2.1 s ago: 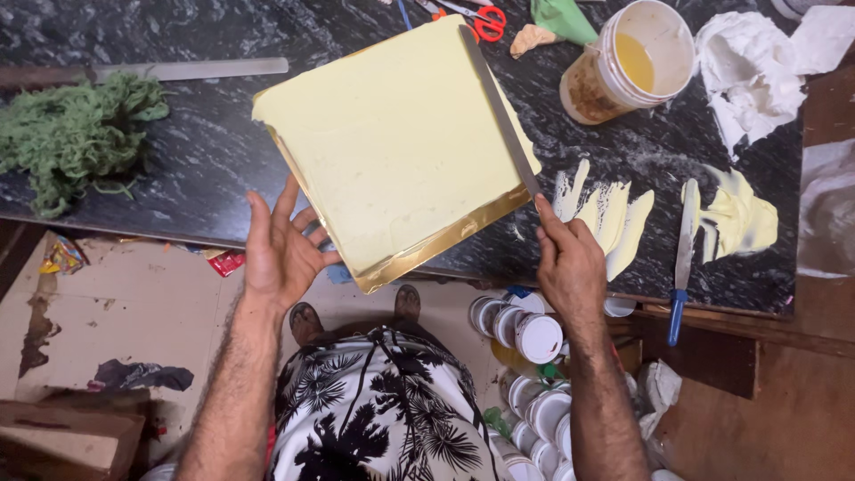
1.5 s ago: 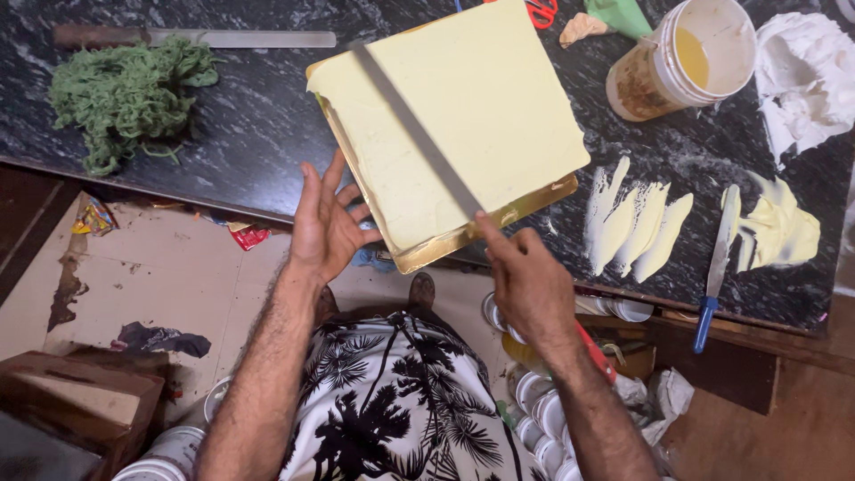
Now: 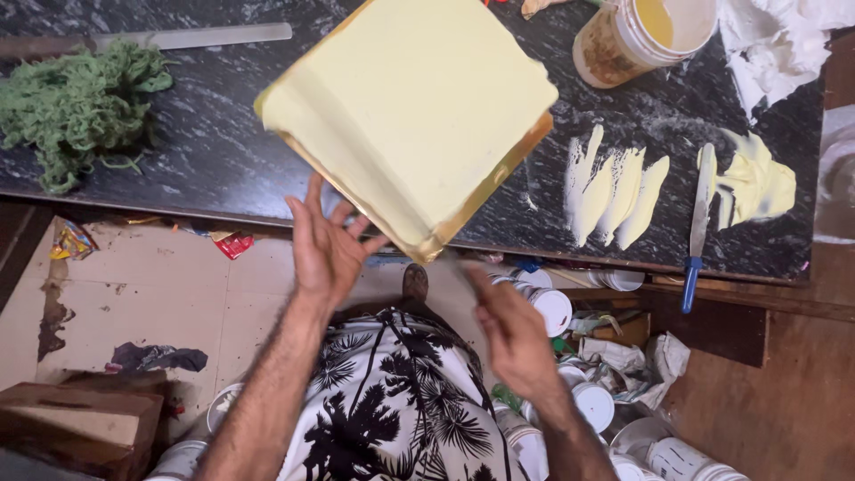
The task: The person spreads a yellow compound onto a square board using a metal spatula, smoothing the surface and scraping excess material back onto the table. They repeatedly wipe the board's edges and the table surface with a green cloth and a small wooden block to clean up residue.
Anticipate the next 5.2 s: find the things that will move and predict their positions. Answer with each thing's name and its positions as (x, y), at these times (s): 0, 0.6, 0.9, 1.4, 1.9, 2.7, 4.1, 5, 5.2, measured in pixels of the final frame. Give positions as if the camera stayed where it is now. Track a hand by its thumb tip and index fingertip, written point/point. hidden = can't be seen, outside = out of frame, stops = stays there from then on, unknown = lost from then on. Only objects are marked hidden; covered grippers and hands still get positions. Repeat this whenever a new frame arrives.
square yellow frosted cake on gold board: (407, 107) (403, 113) (413, 111) (393, 104) (382, 133) (360, 128) (373, 130) (405, 141) (417, 110)
long knife with red handle: (448, 257) (548, 211) (493, 225) (595, 198) (574, 245) (472, 245) (438, 212) (605, 204) (527, 228)
left hand: (286, 200)/(323, 173) (254, 195)/(341, 176) (280, 197)/(349, 181) (280, 200)/(351, 181) (237, 202)/(295, 167) (213, 194)/(275, 159) (219, 205)/(273, 151) (227, 188)/(278, 157) (296, 193)/(356, 180)
right hand: (478, 308)/(466, 272) (553, 289)/(563, 257) (520, 304)/(519, 274) (577, 265)/(592, 239) (567, 278)/(577, 252) (536, 286)/(495, 261) (506, 249)/(454, 227) (581, 272)/(589, 240) (525, 288)/(527, 259)

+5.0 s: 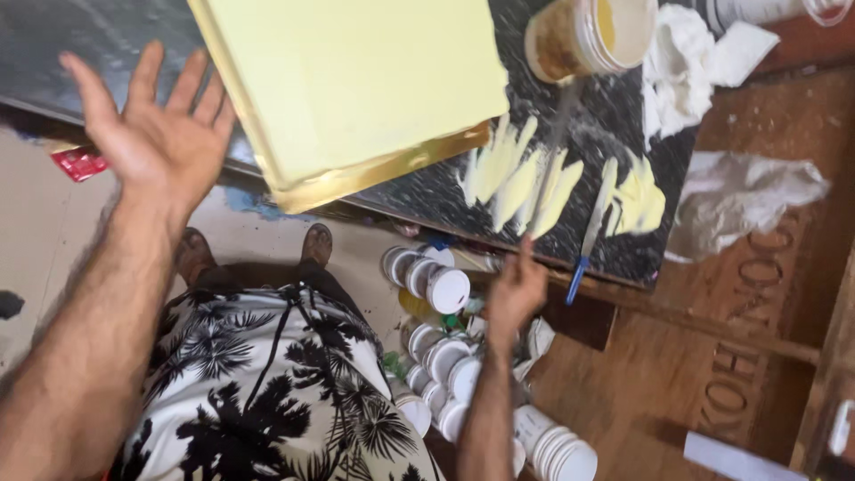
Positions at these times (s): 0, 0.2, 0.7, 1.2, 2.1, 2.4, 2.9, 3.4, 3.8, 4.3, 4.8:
square yellow frosted cake on gold board: (358, 77) (377, 45) (347, 56) (326, 55) (359, 40) (340, 54) (327, 49) (319, 40) stops
long knife with red handle: (541, 200) (457, 209) (471, 182) (429, 195) (461, 220) (480, 182) (432, 209) (525, 228) (584, 240) (631, 286) (650, 317)
palette spatula with blue handle: (593, 230) (593, 230) (593, 230) (593, 230) (593, 230) (593, 230) (593, 230) (593, 230) (593, 230) (562, 251) (460, 223)
left hand: (72, 69)/(166, 47) (193, 106)/(280, 110) (84, 106)/(181, 54) (45, 109)/(152, 58) (139, 132)/(235, 96) (75, 128)/(172, 83) (32, 105)/(140, 49) (284, 206)/(303, 204) (458, 322)/(462, 308) (505, 349)/(501, 345) (522, 362)/(517, 357)
right hand: (504, 263)/(519, 233) (444, 269)/(452, 240) (492, 261)/(491, 221) (477, 254)/(433, 213) (451, 260)/(465, 232) (488, 260)/(490, 226) (480, 246)/(445, 222) (495, 294)/(498, 269) (558, 266)/(580, 247) (543, 293)/(557, 268) (462, 287)/(468, 264)

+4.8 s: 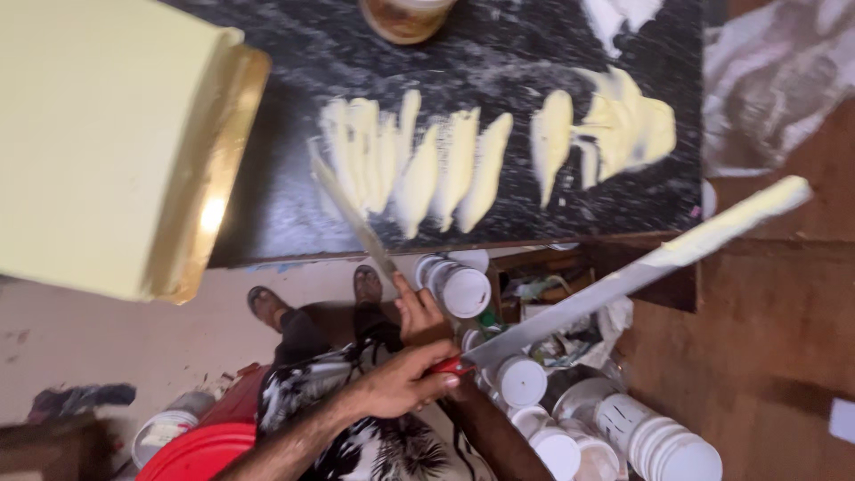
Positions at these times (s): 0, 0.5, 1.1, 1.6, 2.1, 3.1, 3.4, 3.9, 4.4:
square yellow frosted cake on gold board: (94, 134) (94, 134) (94, 134) (94, 134) (94, 134) (94, 134) (94, 134) (89, 172) (142, 162)
long knife with red handle: (621, 281) (619, 304) (507, 284) (448, 225) (460, 243) (264, 167) (169, 197) outside outside
palette spatula with blue handle: (367, 238) (580, 224) (405, 169) (566, 208) (426, 229) (408, 210) (428, 227) (539, 181) (539, 181)
left hand: (457, 382)/(459, 374) (436, 379)/(436, 371) (435, 360)/(436, 353) (382, 289)/(384, 297) (361, 312)/(361, 318) (252, 270)/(241, 261) (250, 256)/(223, 248) (146, 287)/(133, 273) (181, 229)/(173, 212)
right hand: (401, 303)/(399, 276) (585, 256)/(574, 261) (426, 224)/(432, 196) (551, 279)/(561, 255) (459, 298)/(454, 273) (433, 272)/(434, 244) (443, 290)/(444, 268) (398, 273)/(417, 242) (313, 342)/(325, 295)

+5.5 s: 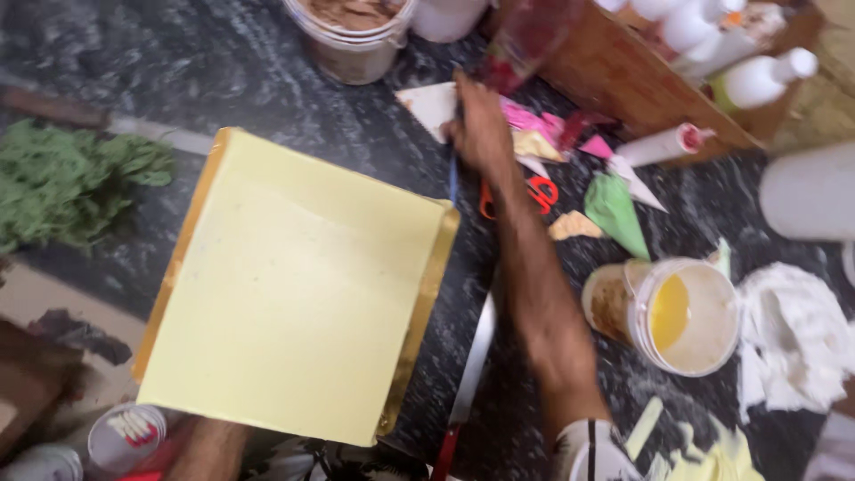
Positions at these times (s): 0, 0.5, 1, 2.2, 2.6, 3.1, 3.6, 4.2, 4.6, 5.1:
square yellow frosted cake on gold board: (297, 287) (318, 288) (278, 249) (290, 311) stops
white triangular scraper comb: (432, 107) (455, 147) (479, 350) (106, 445) (143, 421) (200, 412) (191, 468) (384, 442) (434, 425) (434, 425)
green stringy cloth: (73, 184) (73, 184) (73, 184) (148, 391) (146, 332) (160, 356) (207, 409) (135, 341) (76, 391) (121, 428)
left hand: (297, 289)/(280, 273) (286, 276)/(269, 260) (244, 279)/(225, 263) (141, 410)/(119, 378) (102, 329)/(115, 314) (190, 395)/(182, 369) outside/(201, 401) (66, 350)/(82, 339) (5, 449)/(25, 391) outside/(38, 446)
right hand: (448, 126)/(460, 68) (463, 156)/(484, 147) (496, 359)/(511, 341) (127, 444)/(158, 478) (172, 436)/(188, 461) (199, 423)/(195, 456) outside (388, 456)/outside (344, 448)/(325, 424) (102, 435)/(133, 407)

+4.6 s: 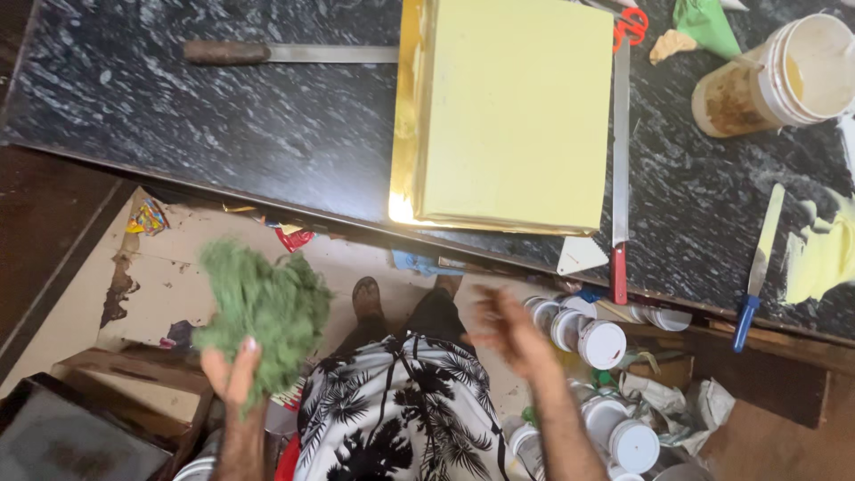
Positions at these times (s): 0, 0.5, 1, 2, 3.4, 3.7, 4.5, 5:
white triangular scraper comb: (580, 255) (580, 255) (580, 255) (580, 255) (580, 255) (515, 278) (312, 351) (341, 305)
green stringy cloth: (265, 310) (306, 334) (273, 326) (209, 325) (336, 317) (332, 306) (248, 295) (215, 150)
left hand: (251, 341)/(239, 305) (327, 363)/(274, 335) (217, 307)/(253, 290) (194, 329)/(217, 321) (302, 284)/(344, 283) (336, 313)/(336, 298) (200, 279)/(217, 268) (279, 288)/(293, 254)
right hand: (506, 290)/(474, 289) (302, 334)/(307, 319) (316, 332)/(304, 285) (276, 394)/(262, 342) (548, 293)/(522, 293) (518, 306)/(503, 315) (333, 384)/(343, 373) (354, 347)/(354, 350)

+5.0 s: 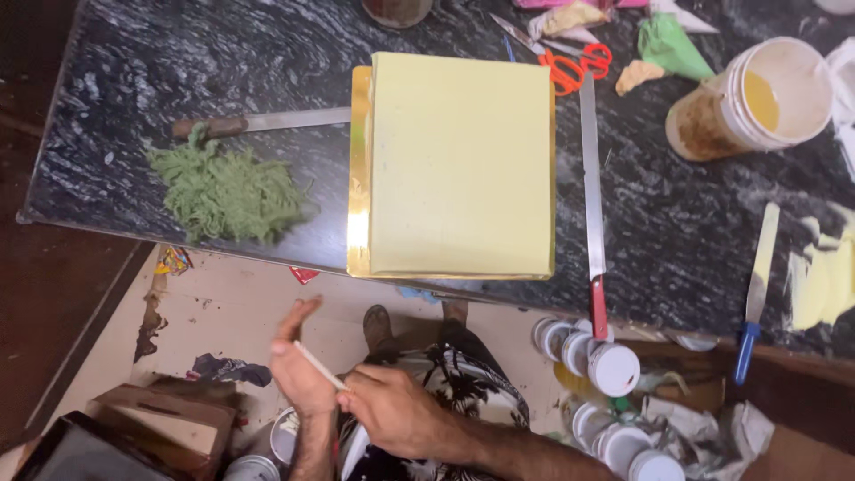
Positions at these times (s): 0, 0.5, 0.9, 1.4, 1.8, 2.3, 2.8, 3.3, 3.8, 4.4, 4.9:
square yellow frosted cake on gold board: (454, 167) (467, 158) (479, 170) (486, 169) (495, 176) (534, 191) (542, 194) (546, 182) (505, 187) (532, 180) (557, 194)
white triangular scraper comb: (322, 367) (646, 232) (605, 127) (581, 124) (578, 246) (622, 277) (623, 178) (598, 281) (636, 233) (570, 218) (606, 295)
left hand: (274, 340)/(292, 300) (281, 264)/(319, 255) (288, 254)/(308, 246) (290, 249)/(314, 246) (302, 258)/(325, 253) (379, 315)/(367, 288) (417, 321)/(406, 281) (432, 324)/(419, 273) (443, 343)/(445, 302) (412, 324)/(417, 269) (461, 335)/(459, 271)
right hand: (349, 394)/(351, 396) (648, 261)/(637, 258) (603, 169)/(603, 154) (564, 171)/(572, 154) (548, 293)/(556, 274) (597, 318)/(604, 302) (597, 220)/(610, 206) (560, 327)/(572, 307) (612, 268)/(623, 254) (544, 264)/(552, 245) (576, 341)/(585, 321)

